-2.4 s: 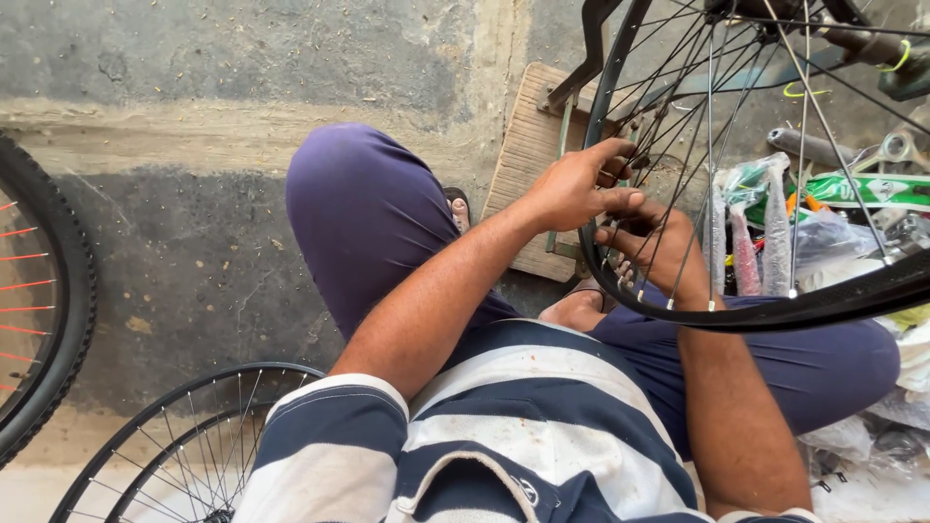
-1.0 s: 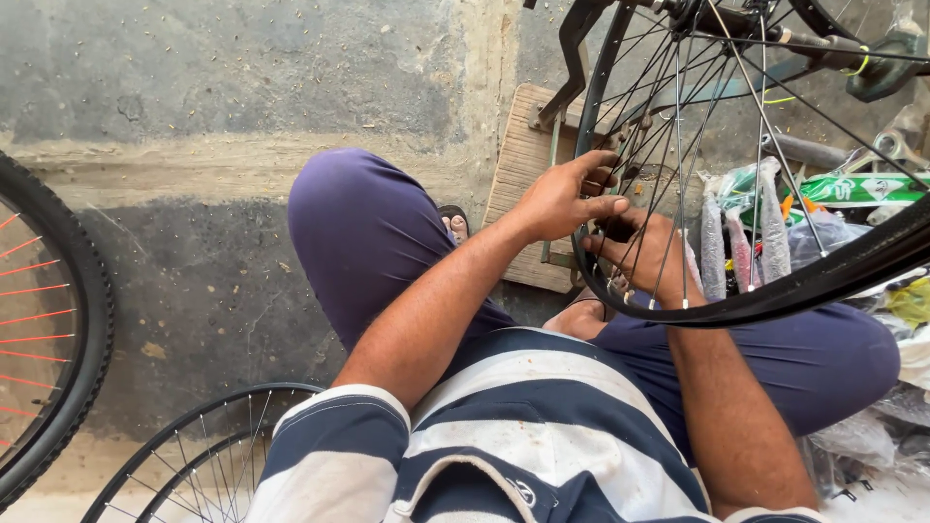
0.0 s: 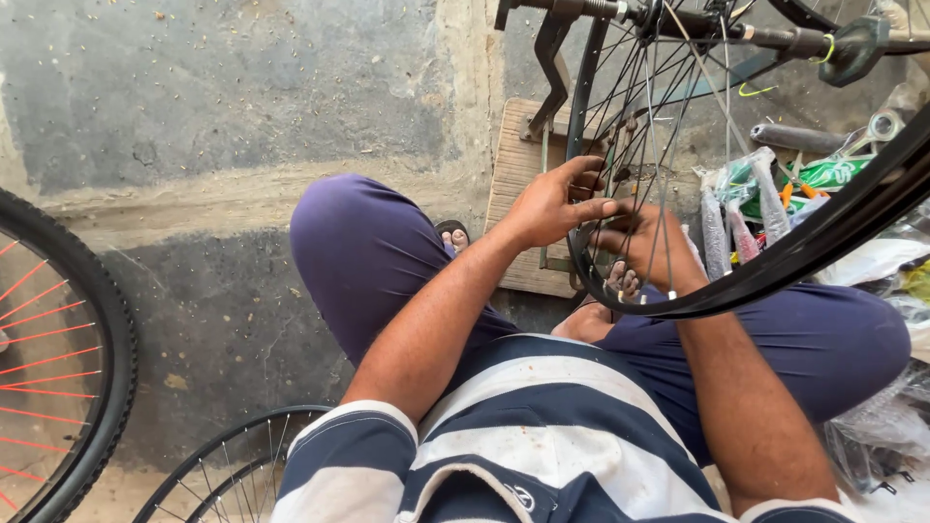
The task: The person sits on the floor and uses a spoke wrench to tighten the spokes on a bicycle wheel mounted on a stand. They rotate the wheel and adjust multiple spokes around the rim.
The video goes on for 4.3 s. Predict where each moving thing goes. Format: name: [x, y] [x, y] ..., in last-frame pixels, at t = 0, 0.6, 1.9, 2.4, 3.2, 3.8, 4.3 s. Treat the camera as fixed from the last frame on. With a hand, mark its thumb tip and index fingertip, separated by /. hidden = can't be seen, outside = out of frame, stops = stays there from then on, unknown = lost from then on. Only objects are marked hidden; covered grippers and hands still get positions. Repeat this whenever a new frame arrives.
black spoked bicycle wheel without tire: [692, 26] [663, 28] [645, 42] [652, 37] [667, 44] [679, 39] [703, 18]
small round metal spoke wrench: [593, 228] hidden [575, 236] [576, 234] [614, 234] [602, 232] [603, 235]
left hand: [615, 208]/[601, 157] [602, 216]/[595, 175] [591, 215]/[585, 176] [592, 215]/[586, 176] [576, 307]/[575, 279] [573, 214]/[578, 198] [616, 204]/[619, 190]
right hand: [599, 236]/[599, 217] [572, 233]/[568, 211] [567, 241]/[559, 219] [564, 241]/[570, 216] [619, 243]/[615, 235] [612, 241]/[608, 215] [602, 239]/[596, 225]

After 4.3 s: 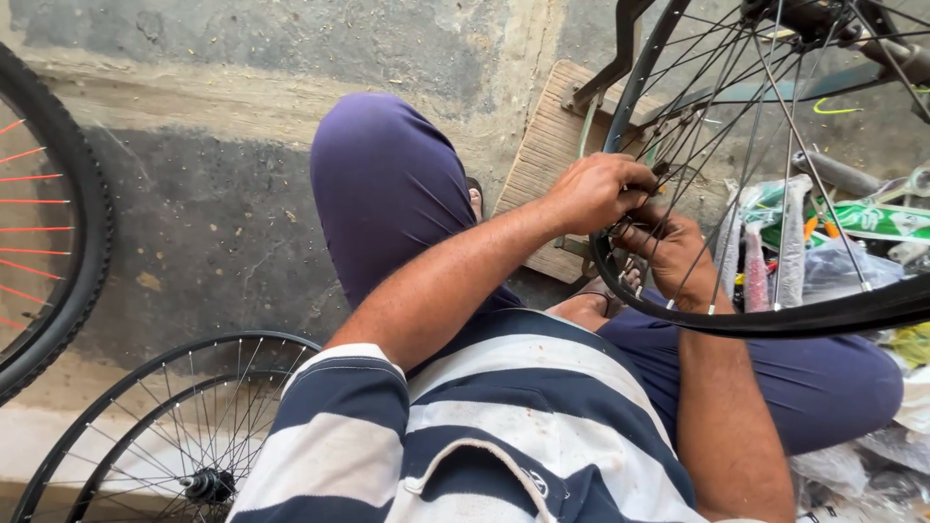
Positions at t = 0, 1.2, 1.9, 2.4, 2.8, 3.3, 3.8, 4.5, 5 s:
small round metal spoke wrench: [622, 228] [622, 244] [656, 255] [655, 267] [631, 251] [633, 252] [641, 267] [633, 245] [634, 262]
left hand: [643, 199]/[650, 185] [636, 260]/[639, 244] [649, 247]/[683, 245] [642, 191]/[636, 186] [660, 212]/[658, 198] [635, 259]/[634, 234] [642, 273]/[665, 266] [633, 261]/[643, 226] [643, 272]/[635, 244]
right hand: [620, 231]/[617, 216] [623, 286]/[627, 278] [643, 286]/[668, 281] [661, 279]/[660, 256] [645, 254]/[642, 229] [621, 286]/[630, 274] [630, 301]/[641, 290] [642, 303]/[655, 297] [647, 305]/[661, 300]

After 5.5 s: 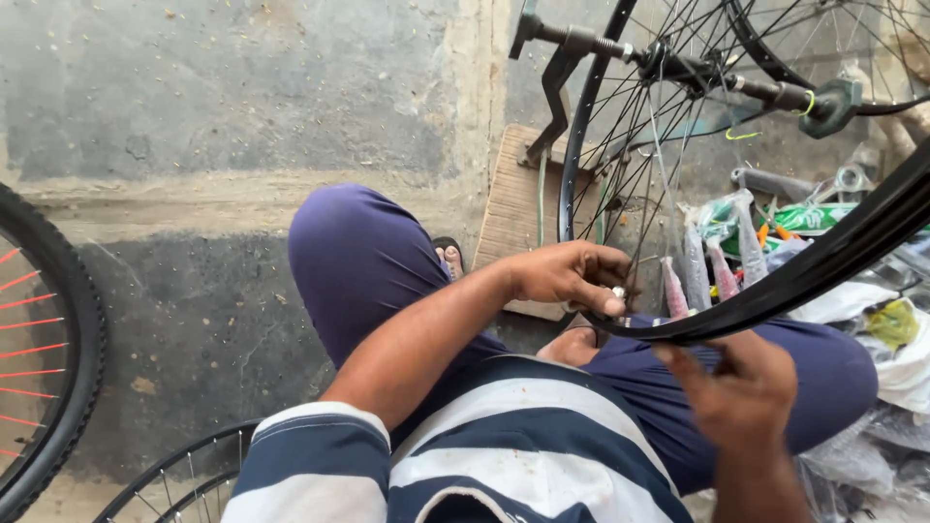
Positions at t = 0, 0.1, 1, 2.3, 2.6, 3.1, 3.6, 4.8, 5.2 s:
small round metal spoke wrench: [616, 298] [612, 294] [587, 259] [589, 273] [605, 258] [599, 282] [597, 285] [619, 307] [601, 293]
left hand: [619, 307]/[637, 291] [619, 314]/[623, 291] [609, 211]/[594, 177] [618, 213]/[598, 178] [636, 234]/[607, 163] [628, 230]/[609, 156] [627, 229]/[605, 158] [639, 239]/[611, 174] [629, 233]/[605, 163]
right hand: [673, 342]/[684, 324] [672, 308]/[655, 297] [586, 271]/[590, 251] [581, 282]/[602, 270] [611, 264]/[612, 247] [608, 286]/[590, 268] [615, 277]/[591, 265] [636, 316]/[615, 290] [607, 305]/[612, 262]

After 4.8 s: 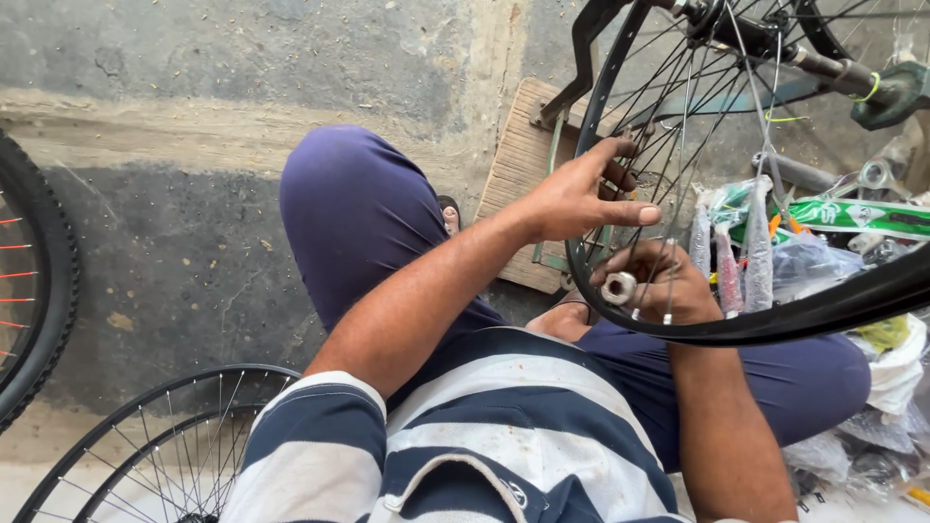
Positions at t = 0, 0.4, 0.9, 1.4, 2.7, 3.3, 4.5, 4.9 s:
black spoked bicycle wheel without tire: [738, 32] [745, 38] [749, 41] [747, 42] [749, 46] [752, 44] [742, 37] [735, 32]
small round metal spoke wrench: [619, 288] [602, 271] [603, 269] [620, 287] [599, 255] [597, 258] [592, 265] [601, 278]
left hand: [652, 221]/[630, 145] [641, 212]/[624, 132] [646, 213]/[628, 136] [655, 218]/[632, 145] [633, 209]/[633, 145] [631, 208]/[630, 142] [636, 203]/[632, 152] [636, 213]/[632, 166]
right hand: [635, 299]/[617, 270] [607, 284]/[617, 240] [598, 272]/[608, 256] [644, 291]/[614, 262] [614, 248]/[596, 235] [593, 266]/[604, 232] [585, 253]/[591, 246] [596, 278]/[590, 258]

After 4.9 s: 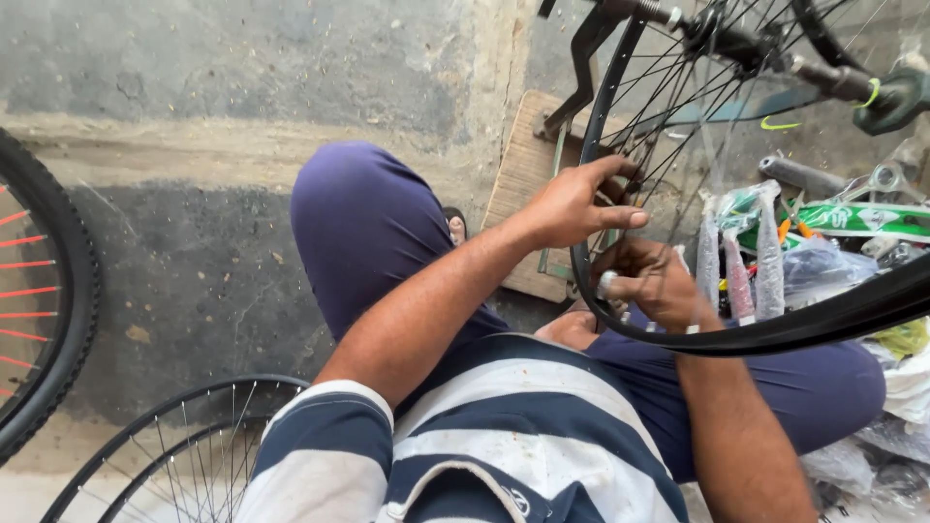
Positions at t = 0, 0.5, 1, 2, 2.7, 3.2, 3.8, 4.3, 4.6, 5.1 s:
black spoked bicycle wheel without tire: [734, 41] [724, 46] [729, 41] [727, 39] [730, 39] [690, 47] [738, 51] [695, 53] [718, 53] [737, 43]
small round metal spoke wrench: [607, 286] [606, 288] [591, 262] [589, 248] [606, 243] [586, 238] [607, 236] [624, 234] [595, 249] [599, 262]
left hand: [641, 221]/[636, 174] [639, 219]/[631, 171] [632, 210]/[626, 155] [611, 217]/[614, 203] [620, 211]/[624, 194] [602, 210]/[604, 194] [639, 335]/[648, 296] [560, 316]/[573, 293] [587, 272]/[589, 251] [611, 251]/[621, 228]
right hand: [602, 286]/[596, 267] [629, 294]/[601, 269] [581, 268]/[603, 257] [582, 256]/[601, 248] [605, 242]/[606, 228] [571, 242]/[577, 231] [630, 230]/[642, 209] [630, 238]/[642, 219] [605, 255]/[602, 236] [610, 265]/[610, 252]

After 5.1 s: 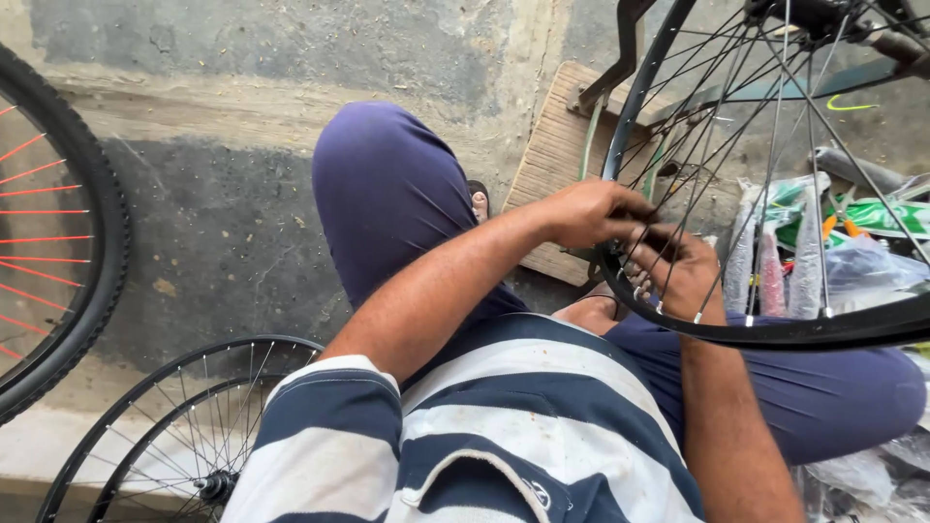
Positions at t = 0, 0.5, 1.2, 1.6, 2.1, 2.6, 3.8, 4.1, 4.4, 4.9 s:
small round metal spoke wrench: [625, 247] [635, 252] [650, 267] [650, 276] [642, 183] [650, 258] [646, 284] [646, 280] [647, 282] [660, 272]
left hand: [639, 237]/[651, 213] [645, 252]/[636, 224] [649, 279]/[660, 263] [666, 276]/[652, 254] [661, 187]/[664, 178] [660, 268]/[677, 256] [668, 277]/[665, 263] [668, 287]/[637, 248] [685, 291]/[667, 231] [664, 290]/[676, 247]
right hand: [636, 251]/[637, 237] [612, 272]/[626, 274] [632, 295]/[646, 297] [634, 297]/[647, 289] [657, 308]/[676, 296] [686, 312]/[718, 318] [636, 303]/[652, 298] [633, 296]/[648, 300] [636, 302]/[649, 298] [684, 289]/[689, 266]

